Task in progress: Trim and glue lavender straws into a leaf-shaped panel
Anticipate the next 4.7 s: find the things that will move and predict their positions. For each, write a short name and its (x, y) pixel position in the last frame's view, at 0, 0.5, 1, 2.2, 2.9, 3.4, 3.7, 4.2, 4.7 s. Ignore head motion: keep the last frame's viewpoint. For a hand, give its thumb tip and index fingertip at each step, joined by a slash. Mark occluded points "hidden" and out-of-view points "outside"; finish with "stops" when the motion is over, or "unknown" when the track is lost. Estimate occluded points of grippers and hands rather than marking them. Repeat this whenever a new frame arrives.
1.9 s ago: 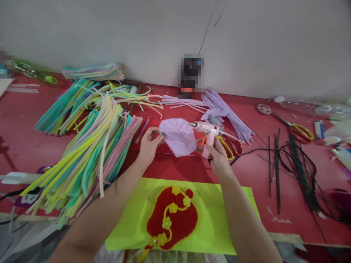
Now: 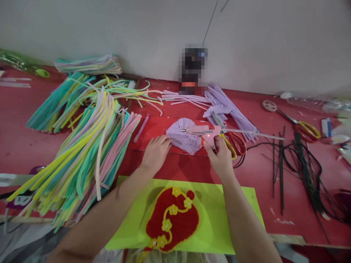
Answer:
pink hot glue gun: (207, 133) (202, 137) (195, 140) (195, 140) (199, 141) (201, 141) (202, 142) (206, 142) (207, 141)
right hand: (204, 142)/(210, 142) (195, 147)/(205, 147) (191, 151)/(198, 147) (194, 152)/(197, 146) (196, 152)/(200, 148) (200, 153)/(202, 149) (202, 154)/(205, 151) (205, 155)/(208, 151) (205, 154)/(209, 151)

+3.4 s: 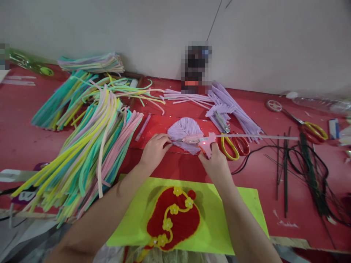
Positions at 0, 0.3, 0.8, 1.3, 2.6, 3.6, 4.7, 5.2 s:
pink hot glue gun: (203, 141) (204, 142) (208, 141) (210, 141) (217, 137) hidden (238, 135) (238, 135)
left hand: (171, 144)/(172, 145) (171, 144)/(172, 145) (171, 144)/(172, 144) (171, 144)/(171, 143) (170, 142)/(173, 139) (181, 153)/(179, 137) (181, 153)/(185, 135) (187, 163)/(190, 148)
right hand: (202, 153)/(204, 148) (204, 154)/(207, 151) (207, 155)/(210, 150) (208, 154)/(211, 151) (208, 147)/(220, 150) unknown

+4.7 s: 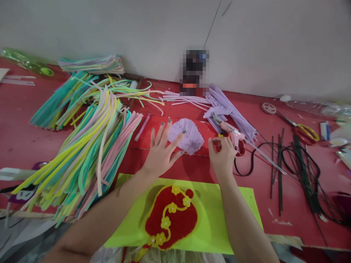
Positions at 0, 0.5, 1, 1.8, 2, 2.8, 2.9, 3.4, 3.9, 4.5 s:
left hand: (180, 152)/(183, 136) (185, 163)/(188, 149) (164, 145)/(155, 128) (165, 150)/(161, 141) (174, 141)/(180, 141) (177, 136)/(201, 148) (177, 136)/(201, 148) (174, 135)/(199, 147) (168, 133)/(192, 140) (168, 136)/(169, 148)
right hand: (212, 141)/(212, 144) (201, 144)/(201, 145) (199, 144)/(200, 146) (198, 143)/(200, 146) (200, 143)/(200, 145) (196, 144)/(194, 150) (194, 144)/(193, 150) (194, 146)/(195, 153) (217, 136)/(209, 148) (202, 142)/(202, 140)

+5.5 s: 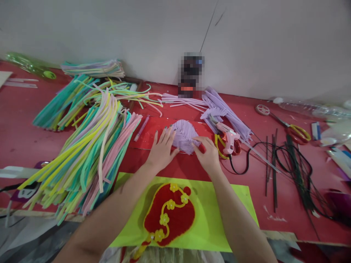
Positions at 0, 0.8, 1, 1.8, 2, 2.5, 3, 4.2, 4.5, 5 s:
left hand: (177, 147)/(176, 132) (185, 153)/(184, 136) (184, 153)/(184, 136) (163, 138)/(165, 126) (162, 139)/(165, 127) (165, 139)/(167, 127) (169, 135)/(173, 130) (164, 128)/(170, 123) (163, 129)/(170, 124) (174, 138)/(170, 125)
right hand: (194, 144)/(192, 140) (193, 144)/(189, 138) (194, 143)/(189, 138) (201, 143)/(197, 139) (200, 143)/(196, 139) (203, 143)/(198, 139) (202, 143)/(197, 140) (194, 144)/(194, 143) stops

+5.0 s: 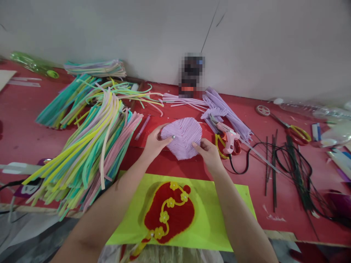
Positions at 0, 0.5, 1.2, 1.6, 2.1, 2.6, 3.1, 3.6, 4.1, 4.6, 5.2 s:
left hand: (174, 137)/(171, 125) (174, 138)/(173, 125) (175, 138)/(173, 125) (174, 138)/(172, 125) (173, 139)/(172, 126) (173, 138)/(171, 125) (155, 124)/(164, 122) (158, 125)/(162, 124) (160, 122)/(159, 136) (152, 121)/(155, 143) (163, 126)/(156, 144)
right hand: (193, 143)/(193, 144) (193, 143)/(192, 143) (193, 142)/(192, 143) (193, 142)/(192, 144) (193, 143)/(192, 144) (193, 143)/(192, 144) (199, 140)/(197, 137) (200, 140)/(198, 136) (199, 140)/(198, 136) (199, 140)/(197, 138) (198, 141)/(195, 138)

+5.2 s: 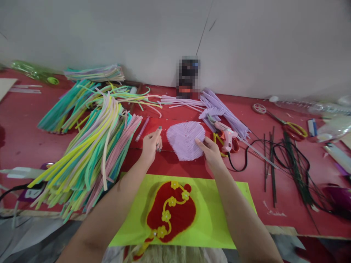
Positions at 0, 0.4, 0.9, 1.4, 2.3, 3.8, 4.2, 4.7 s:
left hand: (162, 127)/(156, 145) (162, 127)/(156, 144) (162, 127)/(156, 144) (160, 126)/(156, 143) (163, 128)/(164, 139) (175, 139)/(170, 128) stops

